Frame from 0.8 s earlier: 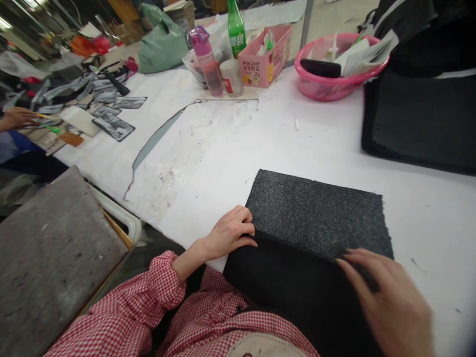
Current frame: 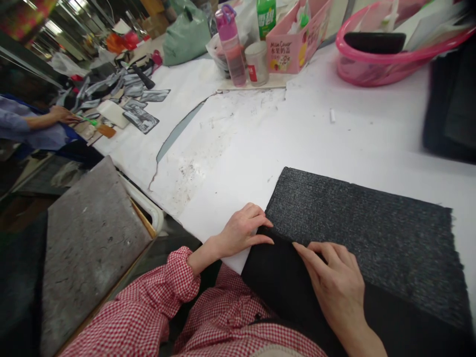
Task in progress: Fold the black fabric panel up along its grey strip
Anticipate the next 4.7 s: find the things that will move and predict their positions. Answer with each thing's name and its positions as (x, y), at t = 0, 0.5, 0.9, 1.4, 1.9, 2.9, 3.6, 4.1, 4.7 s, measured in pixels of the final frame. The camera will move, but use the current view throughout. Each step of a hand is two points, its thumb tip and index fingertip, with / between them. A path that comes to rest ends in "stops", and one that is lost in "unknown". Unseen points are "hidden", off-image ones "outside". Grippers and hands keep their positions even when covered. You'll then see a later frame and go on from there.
black fabric panel with grey strip: (354, 266) (353, 264) (353, 263) (353, 263) (351, 263) (346, 247) (351, 260) stops
left hand: (275, 244)/(271, 227) (272, 236)/(271, 235) (267, 235)/(272, 236) (267, 237)/(272, 235) (265, 238)/(270, 236) (267, 235)/(270, 235) (266, 236)/(272, 234) (262, 237)/(272, 233) (272, 248)/(282, 237)
right hand: (306, 253)/(297, 245) (308, 254)/(293, 243) (309, 255)/(290, 242) (308, 255)/(288, 241) stops

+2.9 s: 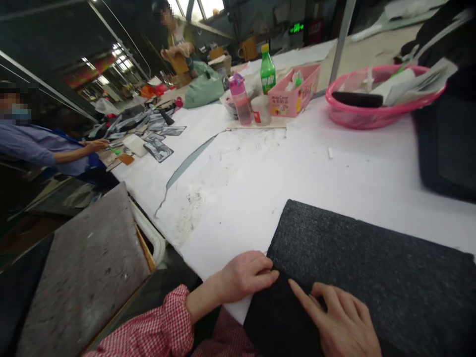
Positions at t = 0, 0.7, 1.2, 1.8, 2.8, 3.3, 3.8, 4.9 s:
black fabric panel with grey strip: (361, 297) (368, 316) (369, 317) (371, 320) (373, 327) (373, 326) (376, 333) (377, 337)
left hand: (272, 277)/(275, 276) (271, 277)/(277, 275) (267, 278)/(277, 274) (278, 293)/(288, 280) (279, 297)/(297, 287) (289, 305)/(304, 291) (292, 303)/(311, 294) (324, 325)/(347, 319)
right hand: (320, 308)/(293, 286) (317, 305)/(295, 283) (318, 305)/(294, 283) (314, 304)/(293, 282) (333, 314)/(313, 297) (336, 318)/(316, 297) (358, 335)/(333, 308) outside/(369, 333)

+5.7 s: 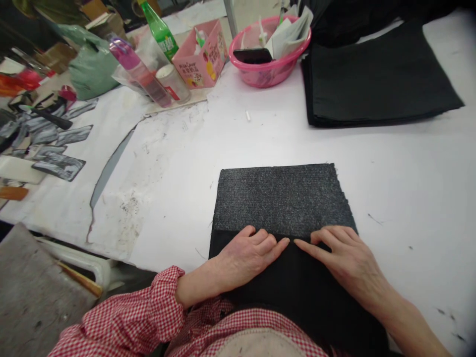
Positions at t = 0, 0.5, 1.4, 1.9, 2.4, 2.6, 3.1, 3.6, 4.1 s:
left hand: (271, 251)/(287, 240) (280, 253)/(296, 242) (297, 256)/(316, 245) (310, 257)/(327, 246) (319, 259)/(338, 247) (322, 260)/(341, 248) (334, 262)/(349, 250) (334, 263)/(350, 251) (337, 264)/(355, 251)
right hand: (314, 250)/(297, 241) (326, 253)/(307, 242) (352, 256)/(330, 245) (365, 258)/(341, 247) (371, 261)/(349, 249) (372, 261)/(351, 249) (384, 261)/(362, 249) (380, 260)/(363, 250) (379, 261)/(361, 252)

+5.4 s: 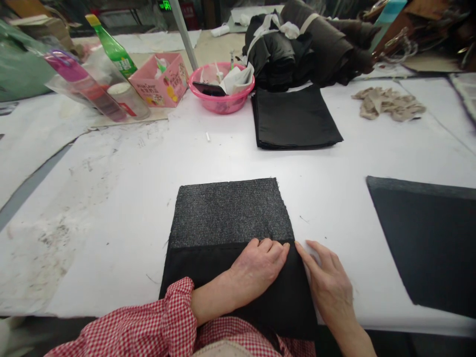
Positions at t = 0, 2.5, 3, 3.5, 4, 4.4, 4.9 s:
black fabric panel with grey strip: (232, 250) (230, 262) (227, 263) (229, 263) (228, 269) (228, 259) (219, 257)
left hand: (279, 259)/(289, 245) (163, 265)/(168, 263) (145, 311)/(150, 316) (155, 321)/(161, 328) (156, 340)/(149, 342) (200, 324)/(207, 295) outside/(188, 309)

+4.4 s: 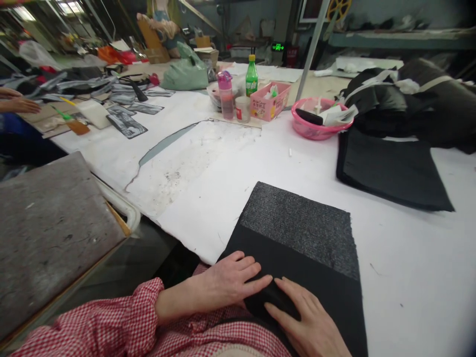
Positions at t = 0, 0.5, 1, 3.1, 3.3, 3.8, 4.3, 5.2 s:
black fabric panel with grey strip: (293, 260) (295, 253) (295, 251) (294, 247) (295, 244) (293, 235) stops
left hand: (253, 298)/(270, 278) (230, 310)/(264, 276) (259, 250)/(263, 240) (254, 236)/(246, 231) (254, 236)/(247, 230) (244, 231)/(231, 220) (238, 214)/(241, 216) (243, 223)/(244, 225)
right hand: (286, 319)/(267, 304) (300, 270)/(294, 266) (285, 249)/(285, 248) (292, 244)/(292, 238) (262, 237)/(260, 231) (261, 238)/(259, 230) (261, 236)/(260, 229) (266, 237)/(257, 230)

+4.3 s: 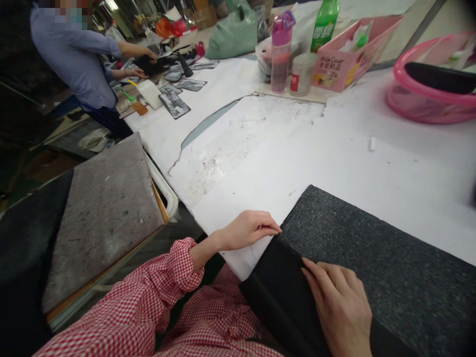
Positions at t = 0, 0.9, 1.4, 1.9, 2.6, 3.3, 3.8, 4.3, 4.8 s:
black fabric panel with grey strip: (361, 290) (366, 292) (367, 294) (367, 296) (365, 297) (373, 310) stops
left hand: (279, 233)/(282, 235) (284, 246)/(285, 248) (278, 248)/(283, 247) (278, 249)/(283, 247) (272, 247)/(283, 247) (276, 254)/(287, 250) (286, 262)/(296, 257) (285, 261)/(300, 259) (291, 268)/(309, 267)
right hand: (308, 272)/(306, 260) (315, 274)/(303, 260) (316, 275)/(299, 257) (316, 276)/(299, 257) (314, 274)/(295, 253) (312, 272)/(295, 254) (312, 275)/(299, 259) (329, 290)/(314, 269) (339, 297)/(323, 278)

